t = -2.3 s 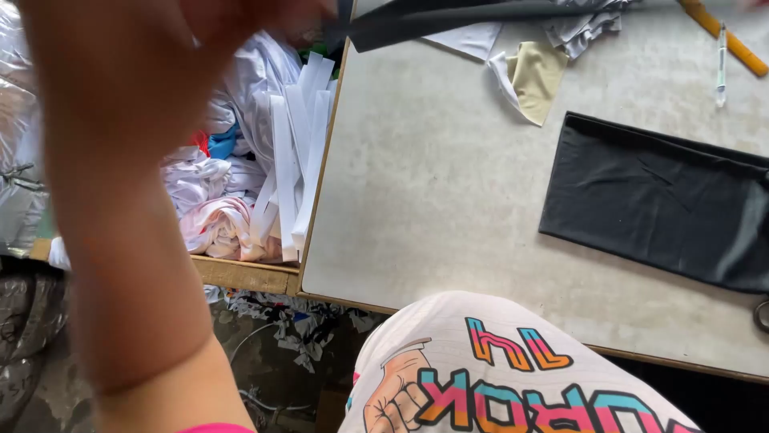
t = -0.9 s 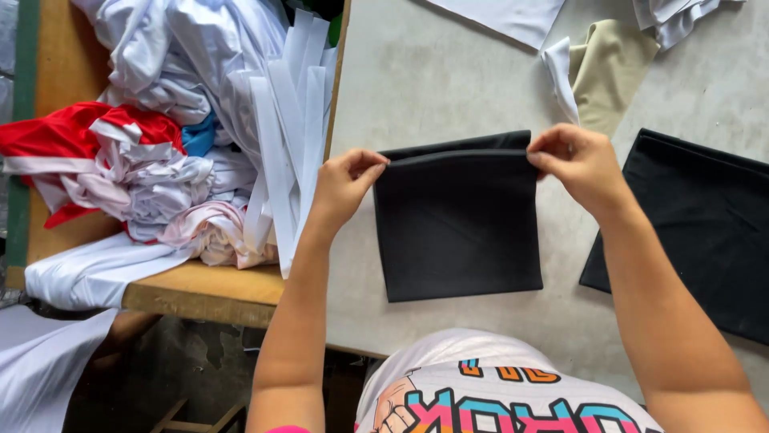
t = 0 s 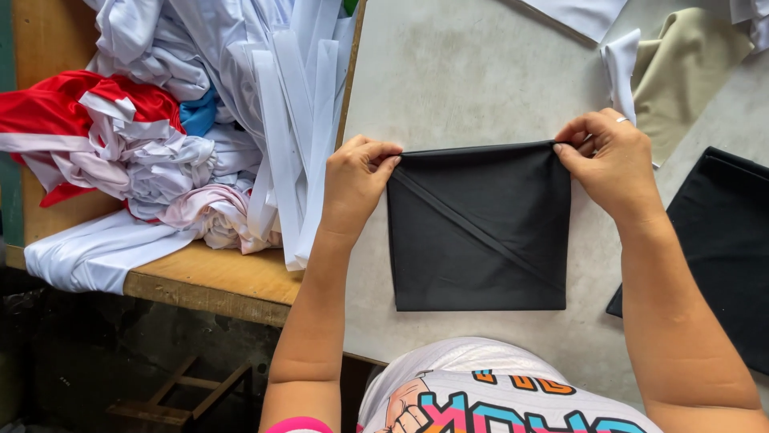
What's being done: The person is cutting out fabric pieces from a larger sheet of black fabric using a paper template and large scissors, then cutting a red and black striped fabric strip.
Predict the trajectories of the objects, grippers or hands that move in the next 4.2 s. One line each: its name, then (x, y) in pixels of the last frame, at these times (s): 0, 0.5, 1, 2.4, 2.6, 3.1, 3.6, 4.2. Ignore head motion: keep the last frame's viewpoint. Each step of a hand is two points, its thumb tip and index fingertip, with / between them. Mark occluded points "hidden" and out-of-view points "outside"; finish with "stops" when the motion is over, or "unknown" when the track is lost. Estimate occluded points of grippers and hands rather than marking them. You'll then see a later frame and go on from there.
small folded black fabric piece: (479, 229) (481, 227) (474, 217) (474, 260) stops
left hand: (396, 158)/(401, 150) (472, 209)/(448, 157) (472, 273)/(444, 225) (539, 349)/(483, 295) (682, 404)/(628, 342) (714, 399)/(652, 348) (695, 402)/(632, 355) (616, 389)/(563, 346)
right hand: (561, 148)/(561, 136) (499, 223)/(529, 169) (500, 261)/(535, 210) outside outside unknown

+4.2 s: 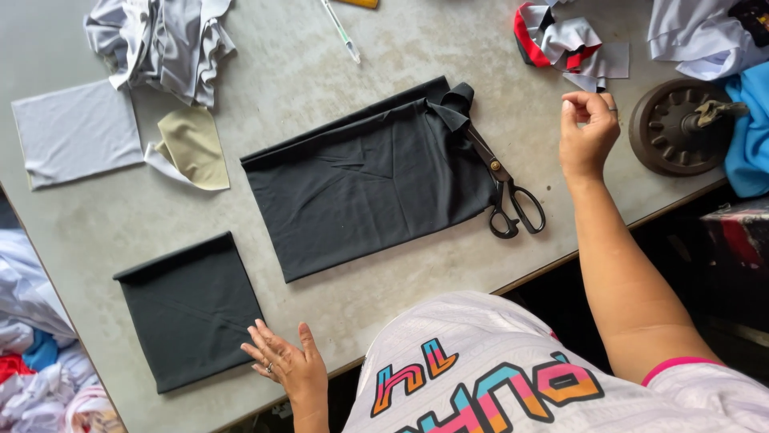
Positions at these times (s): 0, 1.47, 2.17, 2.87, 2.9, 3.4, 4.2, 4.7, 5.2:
beige rectangular template: (190, 149) (190, 149) (190, 149) (164, 299) (157, 330) (131, 358) (172, 322) (196, 325) (192, 327)
left hand: (300, 326)/(257, 324) (332, 298)/(288, 294) (202, 375)/(156, 388) (140, 349)/(53, 333) (129, 354)/(44, 331) (85, 393)/(62, 395) (142, 366)/(139, 372) (163, 376)/(162, 375) (157, 381)/(157, 379)

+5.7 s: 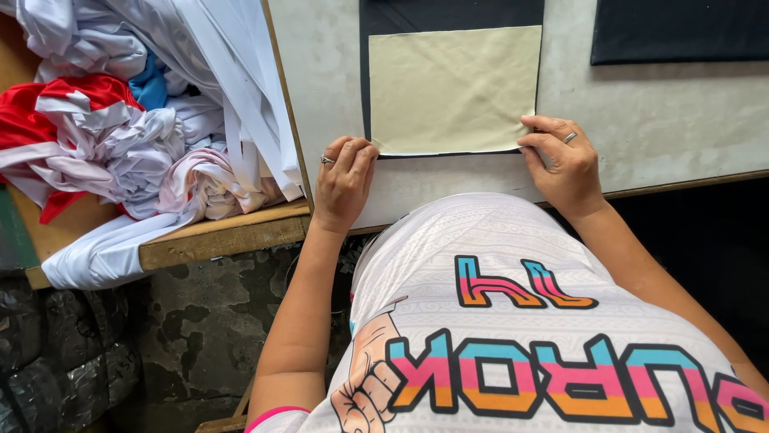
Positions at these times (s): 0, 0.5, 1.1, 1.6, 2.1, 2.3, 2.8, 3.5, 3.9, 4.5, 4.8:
small folded black fabric piece: (453, 43) (453, 43) (453, 43) (453, 43) (453, 43) (454, 28) (449, 18) (430, 41) stops
beige rectangular template: (454, 91) (456, 92) (452, 94) (452, 95) (454, 98) (451, 100) (398, 77) (389, 75) stops
large black-handled scissors: outside outside outside outside outside outside outside outside (589, 210) (533, 164) (528, 159)
left hand: (374, 154)/(378, 151) (373, 155)/(378, 151) (373, 160)/(377, 157) (369, 163)/(375, 160) (441, 124)/(399, 74) (455, 122)/(413, 67) (396, 90)/(359, 9) (444, 97)/(389, 50) (431, 93)/(380, 42) (461, 110)/(418, 41) (463, 109)/(419, 41)
right hand: (523, 143)/(521, 144) (523, 148)/(521, 144) (526, 148)/(524, 148) (527, 151)/(525, 149) (524, 102)/(518, 90) (515, 93)/(510, 85) outside outside (614, 233)/(595, 251) (535, 191)/(560, 210) (534, 185)/(560, 207)

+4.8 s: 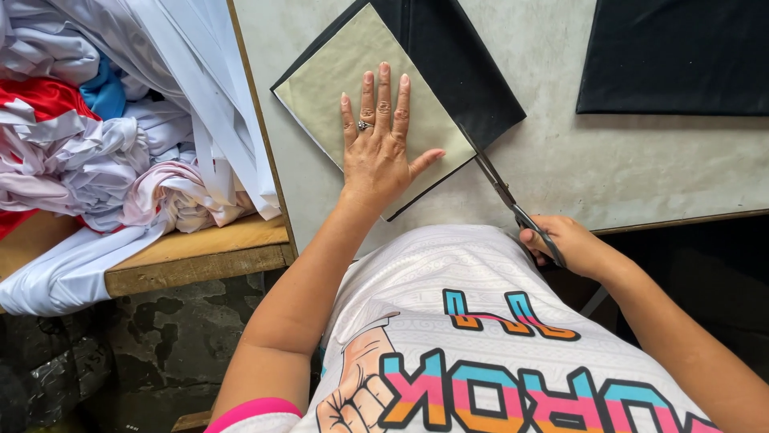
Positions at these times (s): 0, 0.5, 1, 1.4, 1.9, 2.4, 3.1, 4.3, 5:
small folded black fabric piece: (427, 87) (427, 87) (427, 87) (427, 87) (427, 87) (427, 87) (427, 87) (427, 87) (361, 120)
large black-handled scissors: (511, 202) (508, 200) (495, 184) (483, 166) (470, 147) (460, 135) (433, 109) (409, 70) (530, 80)
left hand: (448, 152)/(405, 80) (447, 153)/(404, 80) (446, 154)/(400, 81) (447, 154)/(397, 82) (443, 156)/(394, 81) (442, 155)/(391, 82) (439, 158)/(388, 83) (439, 158)/(390, 82) (411, 151)/(429, 100)
right hand: (515, 229)/(538, 249) (510, 233)/(537, 251) (495, 216)/(530, 235) (483, 196)/(519, 217) (471, 180)/(500, 208) (456, 165)/(493, 192) (434, 138)/(474, 174) (416, 109)/(460, 144) (513, 134)/(536, 147)

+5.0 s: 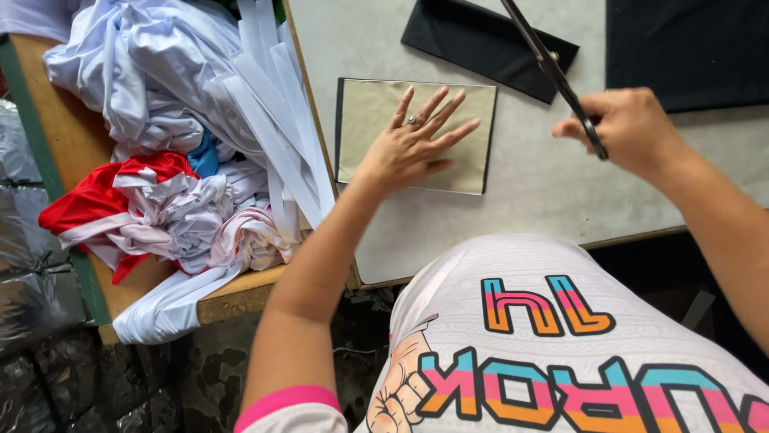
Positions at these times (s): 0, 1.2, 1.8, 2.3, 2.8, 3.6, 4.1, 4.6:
small folded black fabric piece: (416, 136) (409, 194) (417, 216) (415, 213) (413, 205) (420, 221) (419, 228) (419, 228)
beige rectangular template: (416, 136) (409, 194) (417, 216) (415, 213) (413, 206) (420, 223) (420, 232) (420, 232)
large black-handled scissors: (556, 75) (523, 324) (521, 324) (517, 316) (504, 305) (496, 311) (491, 298) (487, 287)
left hand: (460, 159)/(471, 115) (468, 226)/(462, 216) (467, 235)/(460, 233) (457, 216)/(453, 203) (457, 209)/(436, 177) (469, 239)/(448, 203) (458, 218)/(436, 189) (451, 215)/(429, 177)
right hand: (551, 131)/(575, 141) (559, 336)/(537, 358) (560, 328)/(538, 354) (553, 315)/(527, 346) (539, 304)/(508, 337) (527, 315)/(497, 340) (515, 302)/(493, 330) (510, 295)/(492, 319)

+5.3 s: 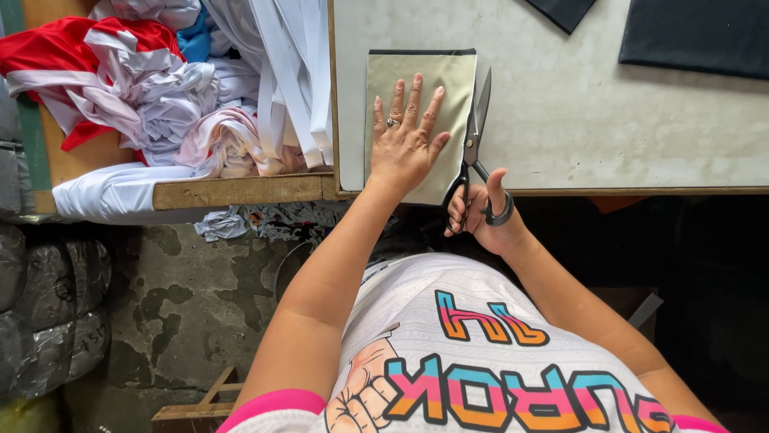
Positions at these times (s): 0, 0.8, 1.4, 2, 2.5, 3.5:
small folded black fabric piece: (418, 125) (418, 125) (411, 51) (414, 60) (423, 66) (413, 62)
beige rectangular template: (418, 127) (418, 127) (408, 55) (401, 64) (381, 72) (381, 72)
large black-handled scissors: (473, 156) (479, 134) (632, 132) (667, 85) (670, 93) (670, 93)
left hand: (450, 133)/(440, 89) (446, 137)/(442, 93) (460, 84)/(450, 67) (458, 73)/(456, 75) (445, 66)/(449, 60) (450, 66)/(441, 64)
right hand: (503, 170)/(462, 213) (508, 141)/(476, 185) (612, 169)/(657, 182) (644, 101)/(669, 86) (464, 84)/(476, 71) (459, 79)/(457, 58)

